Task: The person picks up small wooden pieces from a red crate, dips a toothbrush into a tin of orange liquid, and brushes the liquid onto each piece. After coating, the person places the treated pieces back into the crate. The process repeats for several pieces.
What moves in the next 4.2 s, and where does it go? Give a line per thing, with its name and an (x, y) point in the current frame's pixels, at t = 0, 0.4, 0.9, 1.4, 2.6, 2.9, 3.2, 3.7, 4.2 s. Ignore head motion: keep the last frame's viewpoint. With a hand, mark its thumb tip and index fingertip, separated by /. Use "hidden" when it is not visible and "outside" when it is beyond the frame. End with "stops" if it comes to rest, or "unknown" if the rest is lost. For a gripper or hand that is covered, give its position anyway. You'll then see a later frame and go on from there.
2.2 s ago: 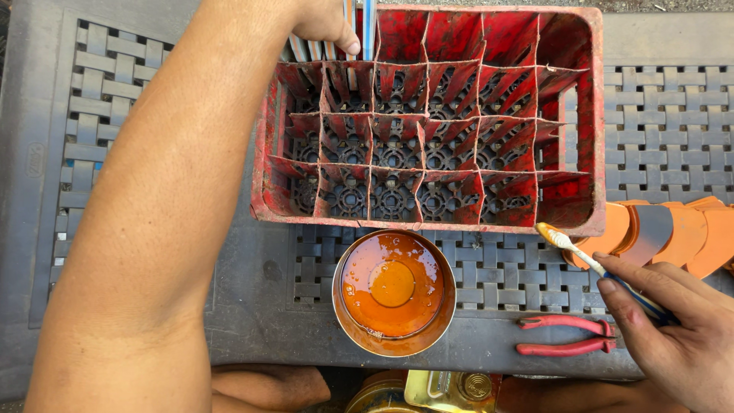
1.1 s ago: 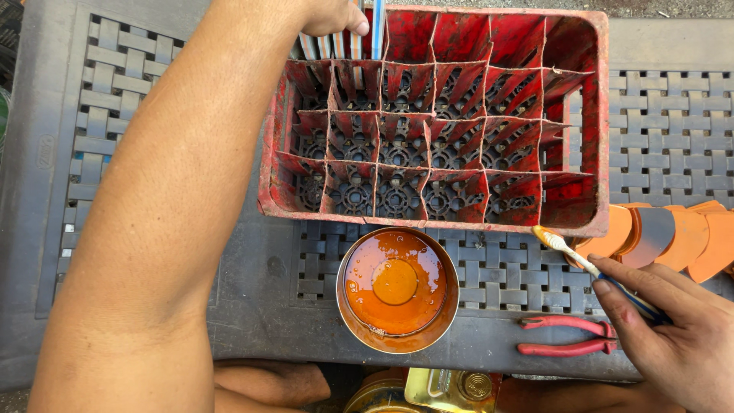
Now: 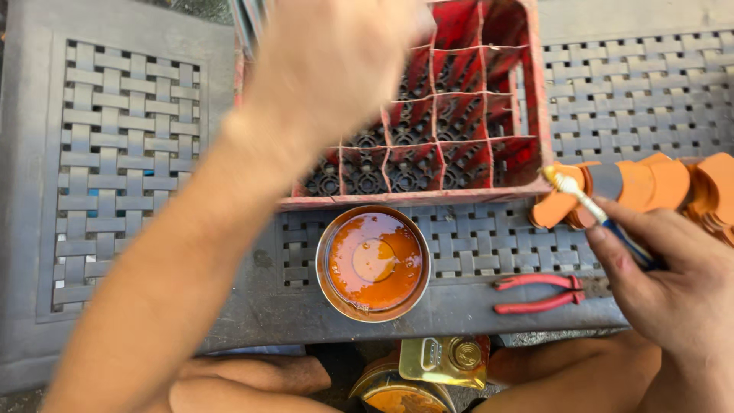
white and blue toothbrush: (603, 219) (703, 235) (711, 261) (549, 237) (495, 247) (482, 256) (486, 256) (449, 231) (414, 259)
curved orange piece: (556, 203) (556, 203) (552, 185) (502, 296) (423, 300) (414, 301) (412, 301) (286, 267) (250, 265)
right hand: (598, 231)/(604, 204) (687, 245)/(701, 224) (701, 269)/(717, 247) (515, 257)/(514, 235) (451, 285)/(443, 229) (441, 296)/(434, 240) (442, 291)/(434, 241) (452, 264)/(447, 225) (429, 266)/(396, 248)

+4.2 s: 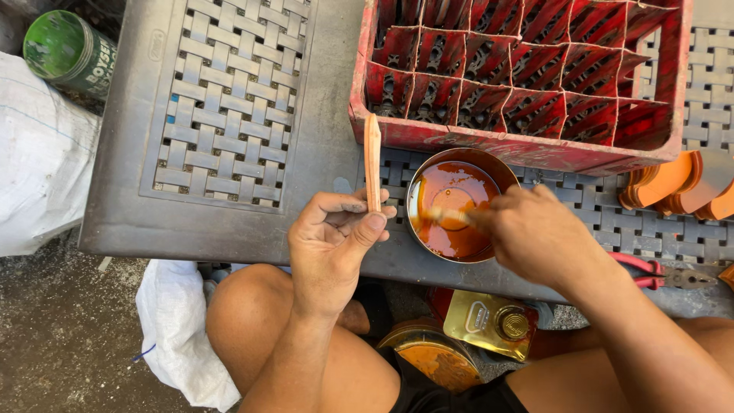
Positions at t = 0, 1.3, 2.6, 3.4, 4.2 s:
white and blue toothbrush: (482, 220) (556, 219) (505, 246) (511, 219) (516, 247)
curved orange piece: (373, 166) (432, 201) (440, 217) (427, 213) (455, 220)
left hand: (378, 217)/(365, 207) (412, 239)/(425, 203) (417, 266)/(430, 226) (411, 261)/(424, 223) (419, 260)/(439, 227)
right hand: (497, 229)/(464, 208) (565, 239)/(564, 209) (508, 248)/(506, 218) (515, 238)/(517, 206) (529, 258)/(514, 229)

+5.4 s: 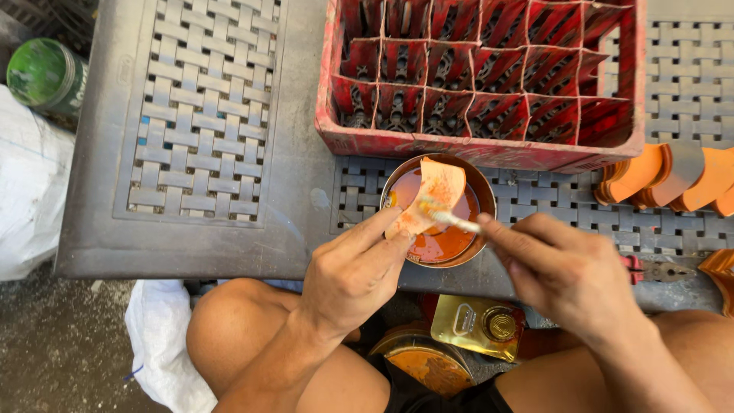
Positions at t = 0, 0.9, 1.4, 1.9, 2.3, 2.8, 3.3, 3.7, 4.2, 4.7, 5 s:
white and blue toothbrush: (482, 229) (493, 217) (496, 226) (517, 195) (529, 196) (511, 210) (474, 233) (547, 223) (503, 260) (496, 200) (448, 207)
curved orange piece: (431, 200) (432, 215) (437, 214) (440, 217) (427, 207) (425, 204) (432, 206) (438, 220) (440, 242) (380, 207) (330, 185)
left hand: (404, 242)/(408, 233) (389, 251)/(403, 238) (390, 250)/(399, 242) (387, 255)/(400, 244) (385, 242)/(391, 238) (388, 242)/(391, 235) (395, 245)/(399, 240) (392, 253)/(397, 250) (411, 263)/(382, 178) (388, 232)/(400, 199) (335, 206)/(347, 170)
right hand: (504, 254)/(483, 221) (506, 239)/(492, 213) (515, 234)/(502, 204) (524, 220)/(514, 192) (529, 217)/(525, 191) (519, 224)/(516, 199) (491, 255)/(470, 222) (515, 243)/(528, 209) (473, 283)/(485, 258) (476, 238)/(495, 205) (462, 230)/(450, 206)

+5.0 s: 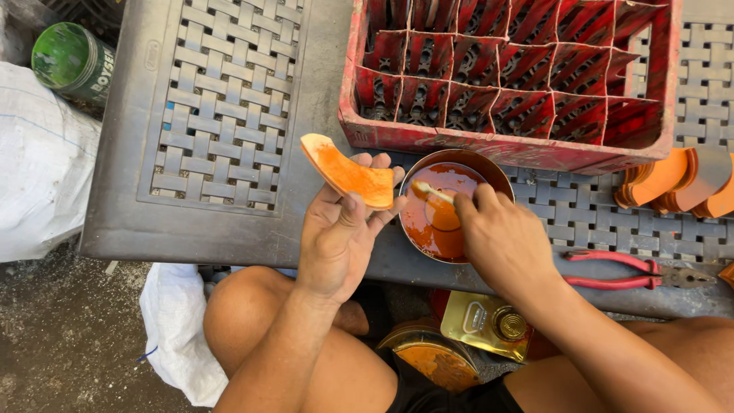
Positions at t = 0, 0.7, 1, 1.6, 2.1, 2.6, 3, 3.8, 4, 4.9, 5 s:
white and blue toothbrush: (463, 204) (482, 219) (471, 276) (586, 211) (526, 222) (503, 249) (557, 228) (508, 236) (508, 225) (499, 230) (522, 204)
curved orange piece: (350, 177) (363, 184) (366, 183) (421, 221) (449, 262) (448, 270) (435, 230) stops
left hand: (355, 197)/(367, 162) (369, 209)/(382, 171) (372, 208)/(385, 172) (410, 242)/(441, 217) (428, 292)/(470, 265) (427, 299)/(470, 273) (440, 263)/(431, 225) (430, 255)/(422, 217) stops
right hand: (477, 227)/(466, 204) (517, 230)/(483, 212) (487, 295)/(470, 265) (592, 237)/(571, 220) (523, 239)/(517, 218) (512, 255)/(506, 232) (560, 238)/(560, 215) (515, 250)/(504, 223) (515, 245)/(507, 220) (516, 244)/(506, 220) (522, 230)/(518, 207)

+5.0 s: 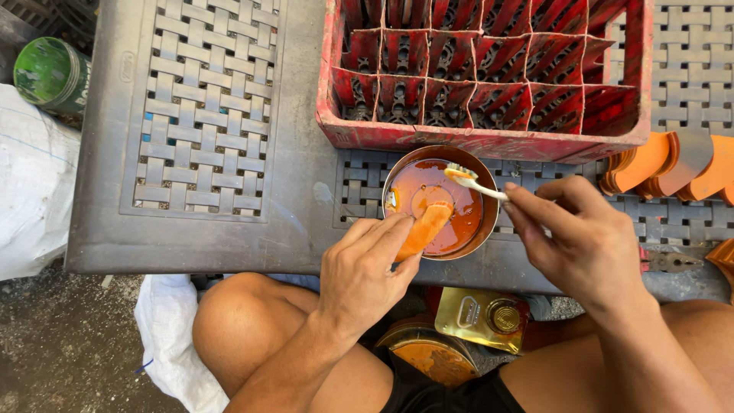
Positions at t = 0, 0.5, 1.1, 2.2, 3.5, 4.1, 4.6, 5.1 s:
white and blue toothbrush: (507, 197) (563, 186) (513, 225) (413, 58) (352, 86) (357, 73) (525, 57) (692, 155)
curved orange piece: (423, 231) (423, 231) (430, 250) (369, 100) hidden hidden (339, 99) (339, 99)
left hand: (414, 254)/(408, 217) (422, 255)/(412, 215) (437, 284)/(434, 228) (414, 264)/(391, 198) (422, 276)/(413, 233) (424, 278)/(417, 238) (426, 281)/(420, 242) (324, 173)/(342, 148)
right hand: (508, 223)/(502, 200) (523, 203)/(536, 171) (475, 250)/(469, 221) (388, 92)/(390, 77) (363, 104)/(365, 93) (364, 85)/(356, 75) (481, 94)/(487, 76) (625, 162)/(621, 153)

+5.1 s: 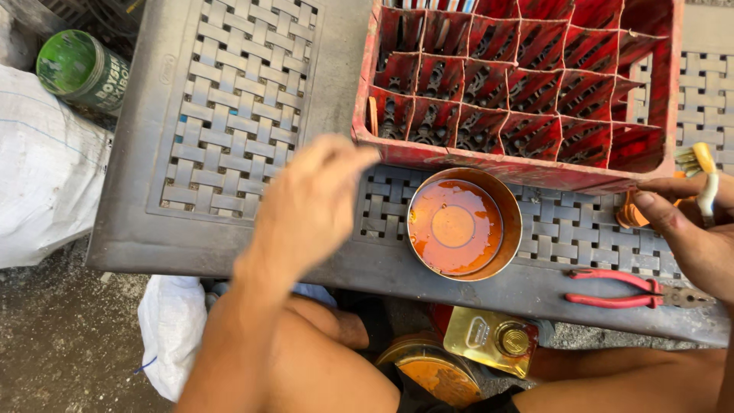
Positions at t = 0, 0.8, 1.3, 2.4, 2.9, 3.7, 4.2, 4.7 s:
white and blue toothbrush: (708, 195) (693, 212) (723, 225) (638, 228) (619, 309) (545, 246) (578, 247) (529, 209)
curved orange piece: (654, 202) (654, 202) (654, 202) (669, 192) (519, 276) (489, 252) (510, 257) (428, 195)
left hand: (351, 186)/(371, 163) (340, 123)/(358, 93) (352, 164)/(368, 97) (474, 297)/(478, 284) (494, 277)/(503, 272) (472, 266)/(465, 251) (471, 286)/(472, 271) (414, 245)/(406, 231)
right hand: (642, 197)/(637, 187) (641, 214)/(641, 209) (668, 236)/(671, 230) (651, 239)/(643, 213) (541, 315)/(552, 286) (488, 262)/(503, 211) (512, 265)/(509, 216) (520, 234)/(530, 209)

